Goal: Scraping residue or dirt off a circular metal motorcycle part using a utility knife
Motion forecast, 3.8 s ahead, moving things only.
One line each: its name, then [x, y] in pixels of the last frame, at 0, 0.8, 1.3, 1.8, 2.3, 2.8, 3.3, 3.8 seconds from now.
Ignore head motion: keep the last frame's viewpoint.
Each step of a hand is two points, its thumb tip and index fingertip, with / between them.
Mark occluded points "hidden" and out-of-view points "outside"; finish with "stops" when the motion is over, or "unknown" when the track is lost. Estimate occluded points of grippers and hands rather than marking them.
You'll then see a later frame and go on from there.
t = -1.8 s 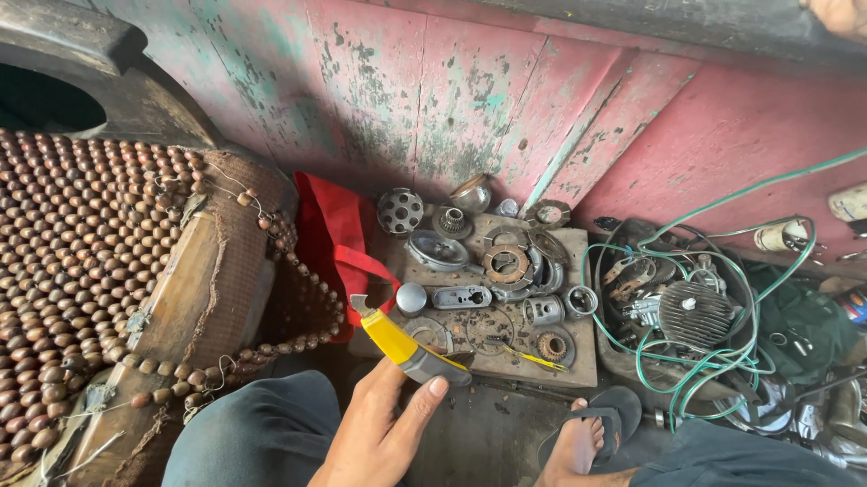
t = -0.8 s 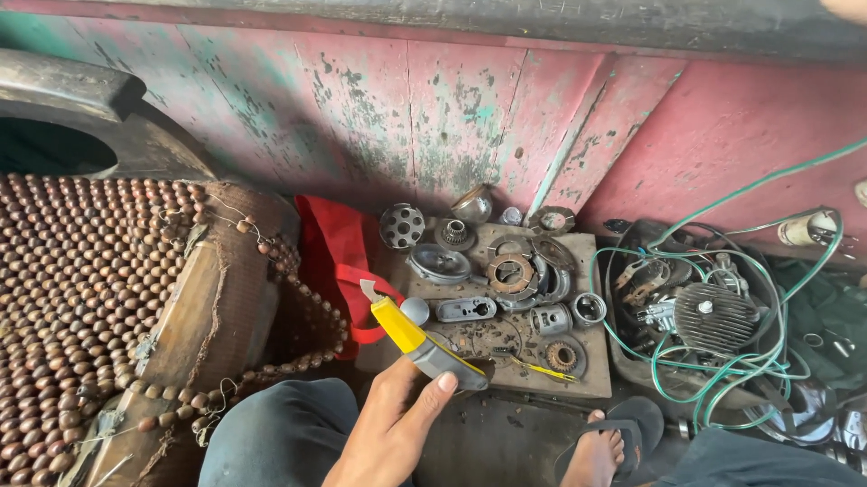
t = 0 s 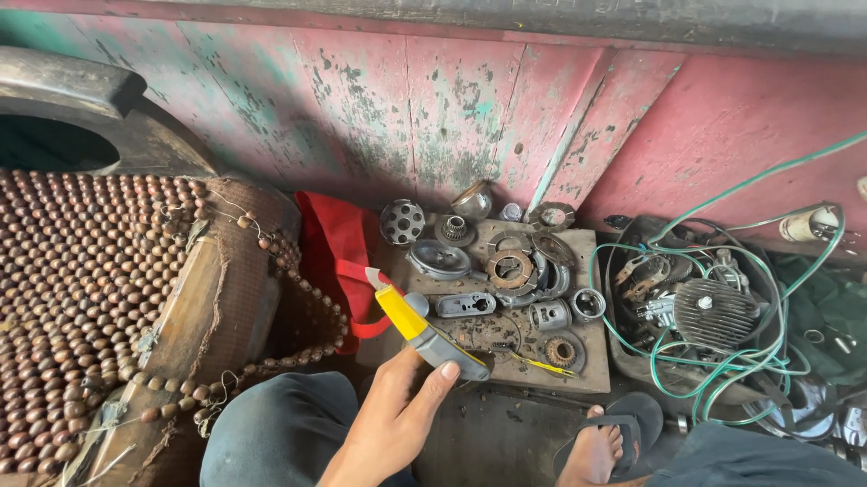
yellow and gray utility knife: [424, 334] [640, 290] [685, 348] [598, 355] [573, 351] [571, 354] [567, 352] [574, 354]
grooved clutch friction ring: hidden [599, 369] [599, 347] [554, 318] [534, 324] [532, 328] [528, 332] [544, 338]
left hand: [453, 362]/[464, 360] [597, 365]/[593, 367] [566, 318]/[574, 321] [545, 322]/[542, 301] [529, 323]/[522, 314] [530, 325]/[523, 315] [529, 325]/[525, 316] [538, 323]/[530, 322]
right hand: [611, 395]/[621, 401] [629, 343]/[639, 285] [699, 374]/[701, 322] [593, 369]/[601, 327] [575, 372]/[563, 345] stops

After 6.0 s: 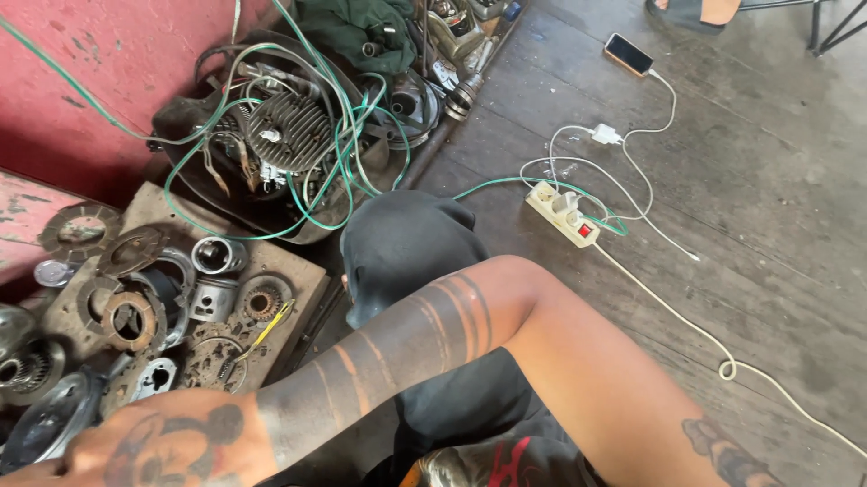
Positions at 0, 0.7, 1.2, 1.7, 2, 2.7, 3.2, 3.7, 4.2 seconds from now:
yellow and gray utility knife: hidden hidden [42, 449] outside outside outside outside stops

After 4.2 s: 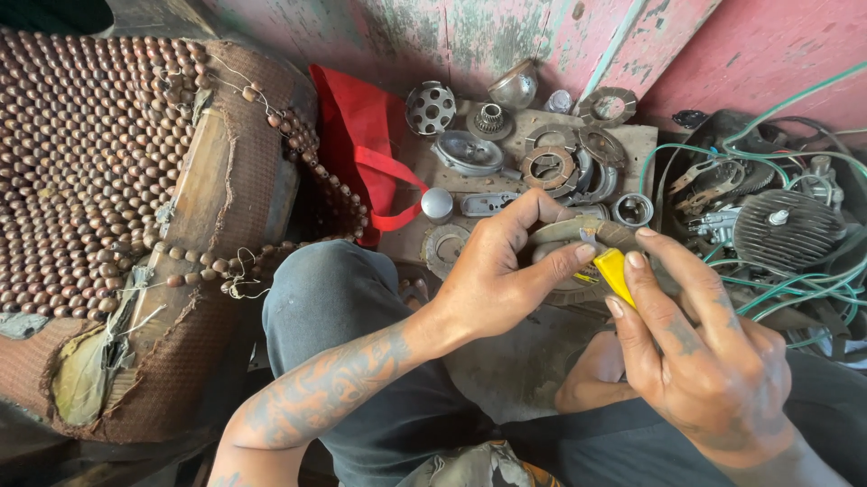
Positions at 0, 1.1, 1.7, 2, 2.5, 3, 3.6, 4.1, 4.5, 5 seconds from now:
yellow and gray utility knife: [622, 283] [620, 280] [627, 277] [678, 298] [680, 282] [632, 274] stops
grooved clutch friction ring: [587, 250] [586, 243] [590, 239] [592, 240] [588, 231] [592, 241] [584, 245] stops
left hand: [587, 249]/[569, 246] [587, 245]/[567, 248] [589, 239]/[570, 237] [571, 219]/[561, 231] [554, 205]/[568, 200] [582, 235]/[571, 223] [586, 242]/[572, 236] [591, 244]/[562, 250] [591, 241]/[562, 244] [594, 240]/[568, 245]
right hand: [620, 294]/[630, 257] [617, 290]/[630, 257] [626, 286]/[635, 253] [696, 290]/[675, 250] [676, 295]/[673, 251] [629, 280]/[642, 252] [620, 288]/[636, 256] [622, 292]/[638, 260] [623, 289]/[638, 257] [627, 284]/[644, 254]

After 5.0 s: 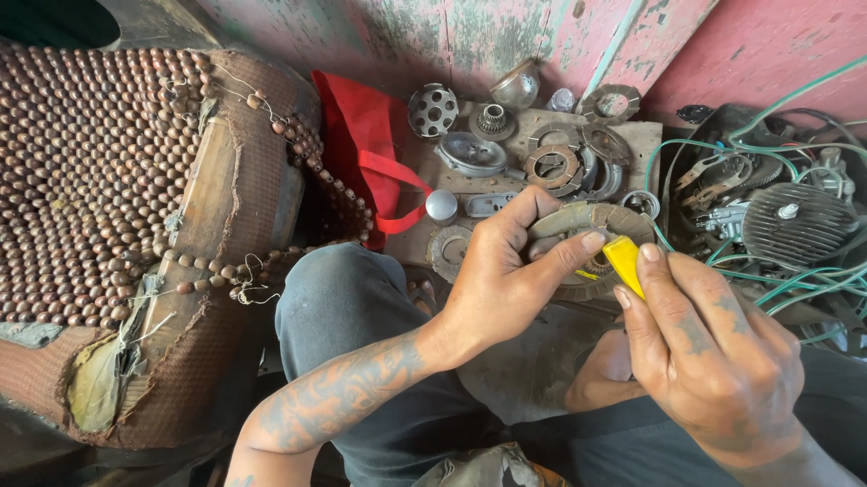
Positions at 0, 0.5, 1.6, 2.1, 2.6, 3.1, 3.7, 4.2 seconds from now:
yellow and gray utility knife: [630, 272] [633, 267] [626, 288] [629, 281] [637, 277] [638, 275] [647, 264] [651, 299]
grooved clutch friction ring: [591, 248] [593, 235] [595, 248] [595, 248] [608, 247] [603, 243] [603, 243] [603, 218]
left hand: [596, 238]/[570, 243] [601, 232]/[567, 248] [591, 250]/[575, 239] [591, 248]/[555, 258] [603, 242]/[569, 251] [602, 240]/[568, 251] [608, 245]/[581, 257] [575, 220]/[574, 227]
right hand: [631, 281]/[647, 251] [637, 281]/[654, 245] [620, 305]/[644, 269] [626, 300]/[648, 263] [632, 298]/[654, 258] [632, 293]/[656, 257] [641, 285]/[663, 241] [676, 291]/[648, 262]

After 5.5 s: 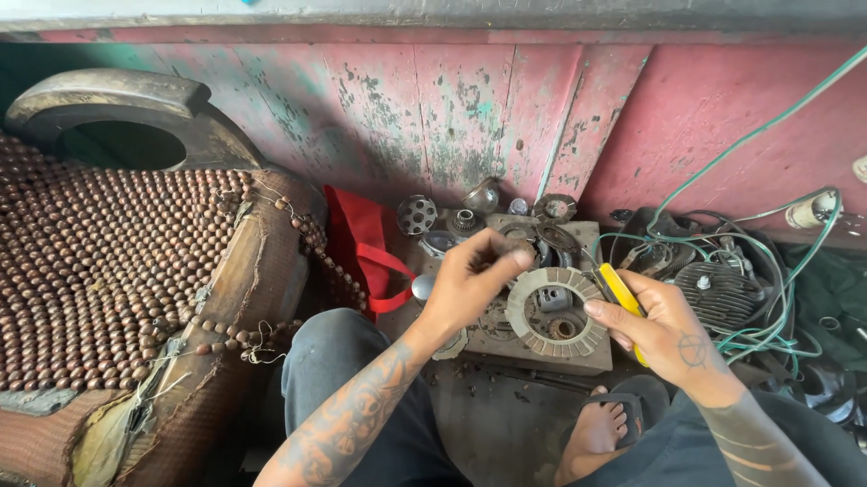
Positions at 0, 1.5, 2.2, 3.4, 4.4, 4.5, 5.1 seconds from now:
yellow and gray utility knife: [620, 304] [639, 293] [618, 301] [561, 313] stops
grooved clutch friction ring: [557, 313] [571, 303] [539, 291] [527, 296] stops
left hand: [524, 254]/[507, 262] [537, 283]/[535, 266] [517, 268]/[525, 277] [529, 291]/[526, 260] [525, 296]/[514, 269] [524, 297]/[513, 270] [524, 297]/[513, 282]
right hand: [585, 306]/[615, 320] [614, 286]/[620, 289] [605, 317]/[631, 281] [557, 319]/[567, 297] [559, 322]/[570, 301] stops

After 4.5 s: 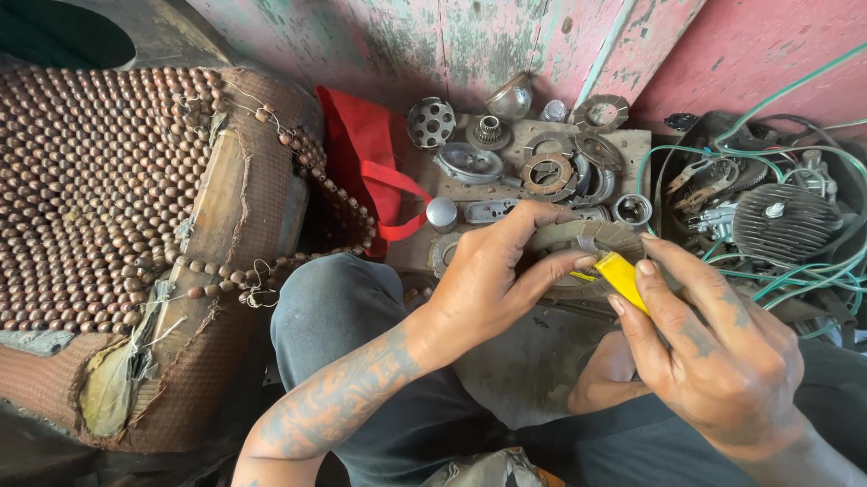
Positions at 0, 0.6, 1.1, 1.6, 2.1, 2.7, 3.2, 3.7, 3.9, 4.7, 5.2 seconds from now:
yellow and gray utility knife: [629, 285] [620, 284] [640, 284] [616, 292] [614, 292] [630, 291] [615, 290] [736, 283] [661, 300] [629, 277] [627, 281]
grooved clutch friction ring: [584, 257] [578, 255] [580, 253] [576, 264] [571, 260] [582, 263] [576, 263] [577, 241] [582, 241] [585, 249] [590, 252]
left hand: [578, 261]/[565, 221] [578, 261]/[563, 237] [585, 256]/[567, 244] [575, 258]/[568, 231] [576, 261]/[564, 245] [586, 260]/[572, 235] [581, 261]/[566, 235] [560, 225]/[553, 215] [556, 219]/[552, 219] [583, 251]/[569, 221] [588, 252]/[570, 225]
right hand: [622, 294]/[641, 267] [618, 296]/[633, 272] [626, 291]/[652, 266] [607, 300]/[629, 276] [606, 300]/[628, 277] [620, 298]/[644, 273] [606, 298]/[627, 274] [762, 276]/[744, 253] [677, 264]/[643, 275] [631, 282]/[640, 259] [624, 288]/[645, 264]

